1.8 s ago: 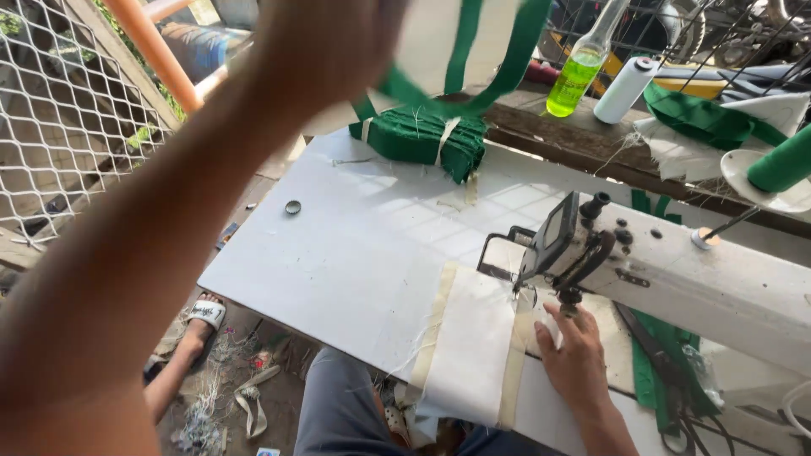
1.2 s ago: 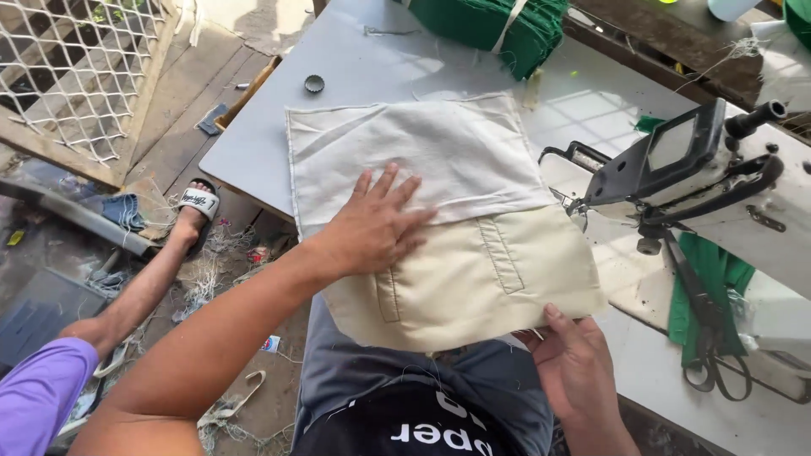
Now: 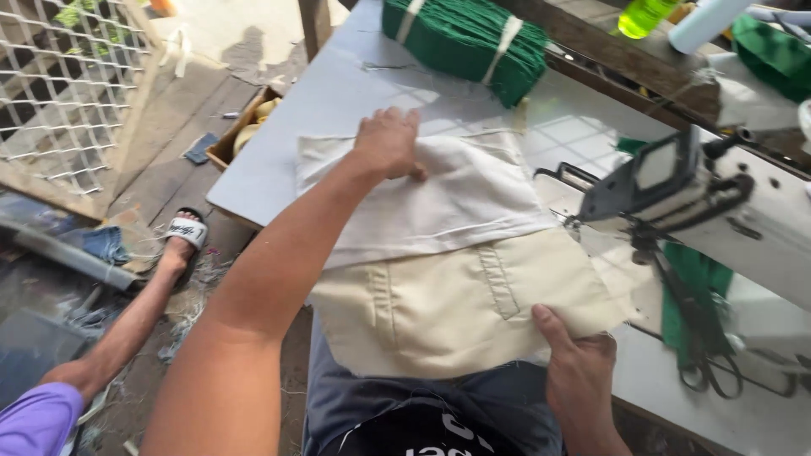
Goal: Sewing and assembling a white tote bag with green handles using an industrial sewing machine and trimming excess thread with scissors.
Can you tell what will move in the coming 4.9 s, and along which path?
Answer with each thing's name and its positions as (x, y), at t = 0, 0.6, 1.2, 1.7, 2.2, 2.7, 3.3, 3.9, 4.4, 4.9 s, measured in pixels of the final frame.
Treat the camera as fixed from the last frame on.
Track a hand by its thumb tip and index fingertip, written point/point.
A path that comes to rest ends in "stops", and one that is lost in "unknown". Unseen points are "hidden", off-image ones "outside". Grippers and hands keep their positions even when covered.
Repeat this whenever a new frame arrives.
cream and white tote bag panel with green handle: (437, 246) (399, 148) (378, 219) (412, 228) (408, 226) (411, 208) (477, 248) (448, 287) (442, 280) (450, 282)
white fabric strip with beige edges: (524, 291) (524, 291) (524, 291) (524, 291) (524, 291) (524, 291) (524, 291) (524, 291) (524, 291) (546, 338)
left hand: (427, 179)/(412, 134) (194, 149)/(190, 124) (303, 305)/(313, 289) (327, 320)/(339, 312) (514, 184)/(532, 179) (464, 135)/(471, 129) (569, 185)/(580, 170) (553, 229)/(546, 218) (544, 228)/(539, 224) (557, 228)/(560, 228)
right hand: (535, 305)/(542, 296) (633, 117)/(653, 135) (443, 389)/(445, 324) (447, 331)/(440, 303) (450, 333)/(443, 315) (420, 328)/(419, 336) (488, 385)/(505, 350) (503, 383)/(496, 387) (496, 382)/(489, 390) (495, 387)/(493, 392)

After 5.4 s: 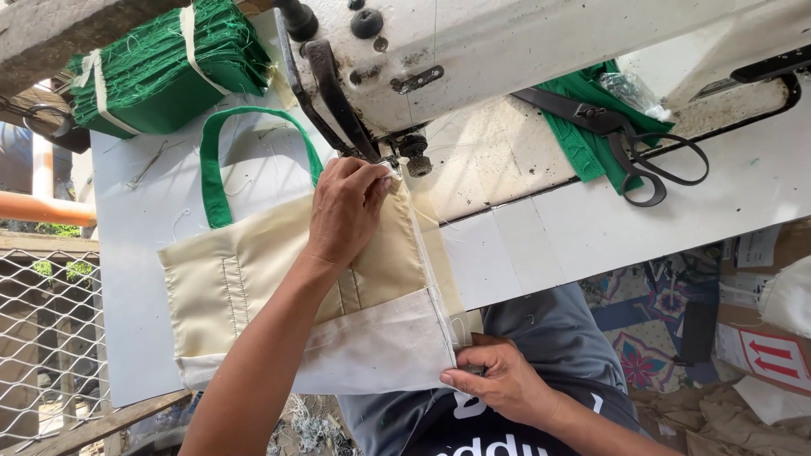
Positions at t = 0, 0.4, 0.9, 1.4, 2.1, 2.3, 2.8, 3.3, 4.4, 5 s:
left hand: (387, 179)/(388, 173) (387, 183)/(388, 180) (389, 184)/(388, 180) (390, 180)/(382, 174) (374, 185)/(374, 183) (374, 180)/(377, 183) (385, 177)/(380, 184) (396, 217)/(394, 190) (392, 211)/(394, 189) (386, 197)/(390, 193)
right hand: (441, 375)/(457, 390) (439, 387)/(448, 397) (442, 394)/(466, 402) (440, 393)/(482, 397) (440, 391)/(476, 399) (440, 390)/(477, 398) (441, 391)/(477, 400) (443, 387)/(467, 398) (456, 378)/(459, 385) (453, 372)/(483, 385)

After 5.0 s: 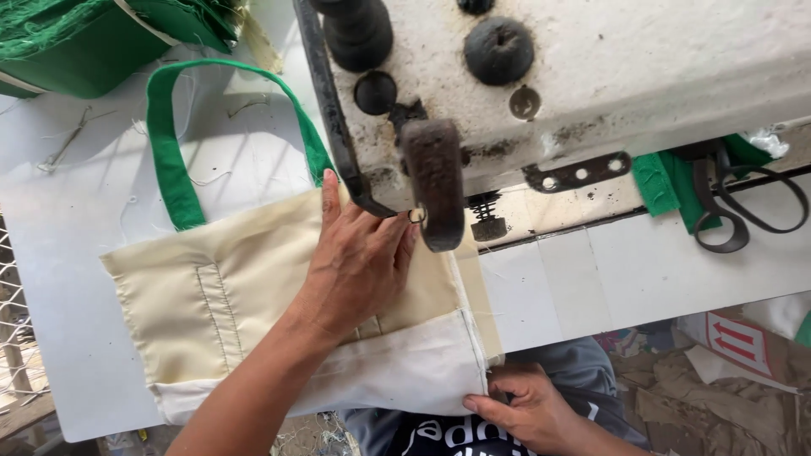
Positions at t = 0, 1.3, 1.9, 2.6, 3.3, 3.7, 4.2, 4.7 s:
cream and white tote bag panel with green handle: (309, 355) (297, 363) (299, 387) (301, 366) (309, 356) (298, 364) (297, 355) (294, 336)
white fabric strip with beige edges: (484, 329) (495, 436) (509, 357) (514, 427) outside outside outside outside
left hand: (409, 224)/(413, 217) outside outside outside outside outside outside/(438, 429) outside/(445, 444)
right hand: (467, 404)/(499, 417) (501, 426)/(498, 393) (491, 445)/(498, 439) (492, 451)/(498, 443) outside outside outside/(484, 454) (520, 412)/(523, 395)

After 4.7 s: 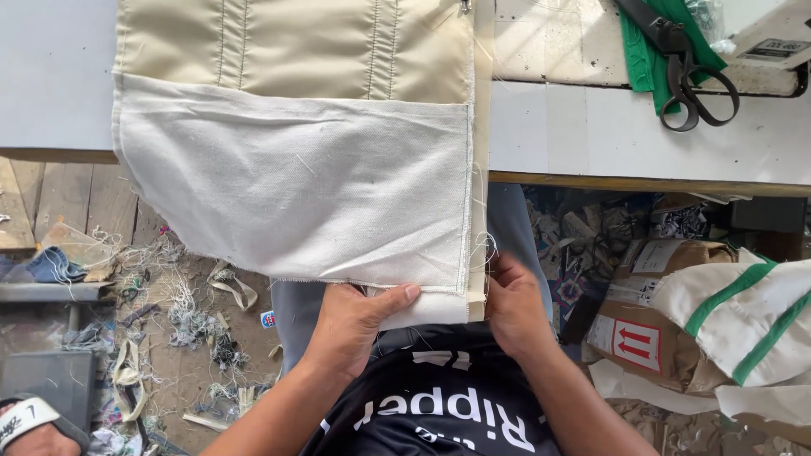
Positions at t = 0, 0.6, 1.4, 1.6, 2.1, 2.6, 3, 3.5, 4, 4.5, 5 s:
cream and white tote bag panel with green handle: (294, 101) (282, 106) (307, 91) (306, 93) (320, 89) (303, 52) outside outside outside outside outside
white fabric strip with beige edges: (433, 308) (404, 311) (421, 306) (414, 303) (429, 288) (413, 240) (421, 187) (418, 158) (425, 123) (427, 98) (426, 127)
left hand: (418, 289)/(407, 259) (348, 280)/(321, 311) (412, 237)/(408, 216) (453, 150)/(470, 126) (447, 155)/(479, 134) (437, 126)/(470, 100) (446, 72)/(468, 50) (451, 36)/(467, 9) (451, 51)/(459, 6) outside (451, 56)/(437, 61)
right hand: (475, 274)/(481, 258) (459, 279)/(444, 276) (461, 281)/(448, 274) (467, 283)/(454, 276) (483, 274)/(468, 265) (480, 238)/(454, 230) (472, 176)/(456, 175) (466, 135)/(457, 130) (473, 94)/(456, 90) (480, 36)/(457, 25) (494, 86)/(459, 71)

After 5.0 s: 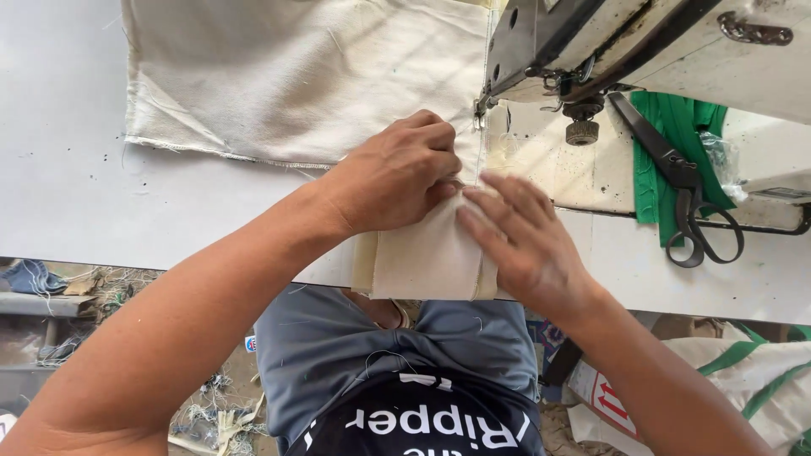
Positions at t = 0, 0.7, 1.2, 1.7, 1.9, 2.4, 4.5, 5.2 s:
cream and white tote bag panel with green handle: (304, 44) (325, 22) (309, 53) (327, 59) (322, 67) (317, 26) outside outside
white fabric strip with beige edges: (424, 253) (423, 261) (432, 264) (430, 232) (425, 231) (431, 224) (430, 211) (431, 208)
left hand: (457, 183)/(442, 184) (458, 184)/(457, 187) (440, 194)/(466, 185) (453, 127)/(460, 135) (455, 122)/(458, 135) (461, 118)/(474, 127) (431, 124)/(454, 109) (288, 43)/(295, 32)
right hand: (497, 222)/(463, 206) (486, 253)/(461, 242) (486, 250)/(465, 238) (495, 190)/(468, 182) (493, 190)/(465, 179) (500, 207)/(481, 188) unknown

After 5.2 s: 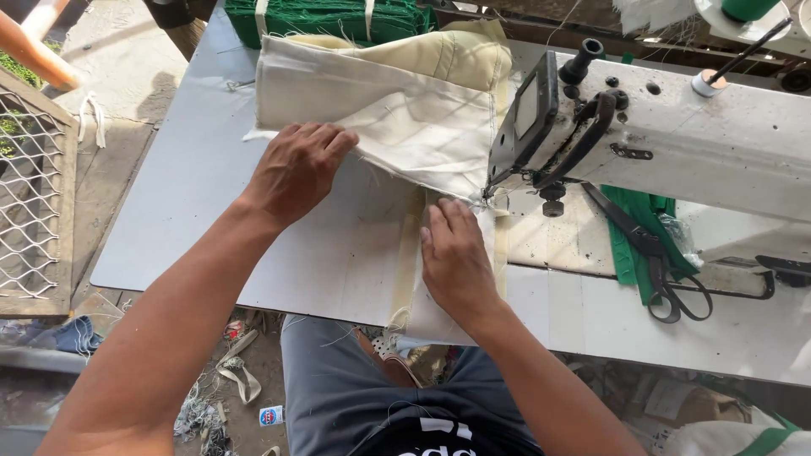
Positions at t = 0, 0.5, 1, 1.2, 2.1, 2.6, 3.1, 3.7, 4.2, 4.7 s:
cream and white tote bag panel with green handle: (378, 79) (381, 79) (397, 78) (403, 100) (403, 135) (402, 147) (393, 146) (383, 154) (369, 181) (373, 176)
white fabric strip with beige edges: (444, 272) (447, 274) (442, 276) (442, 278) (431, 301) (419, 307) (440, 309) (439, 318) stops
left hand: (344, 153)/(349, 146) (343, 178)/(337, 176) (378, 124)/(400, 101) (446, 175)/(477, 158) (466, 234)/(458, 235) (488, 227)/(472, 243) (482, 252)/(475, 245) (471, 252)/(480, 244) (468, 253)/(483, 242) (473, 239)/(484, 229)
right hand: (424, 232)/(429, 211) (391, 240)/(426, 203) (395, 246)/(433, 199) (395, 244)/(430, 194) (392, 248)/(429, 210) (393, 260)/(425, 225) (486, 257)/(484, 242) (477, 261)/(481, 234) (486, 259)/(481, 234) (487, 247)/(483, 222)

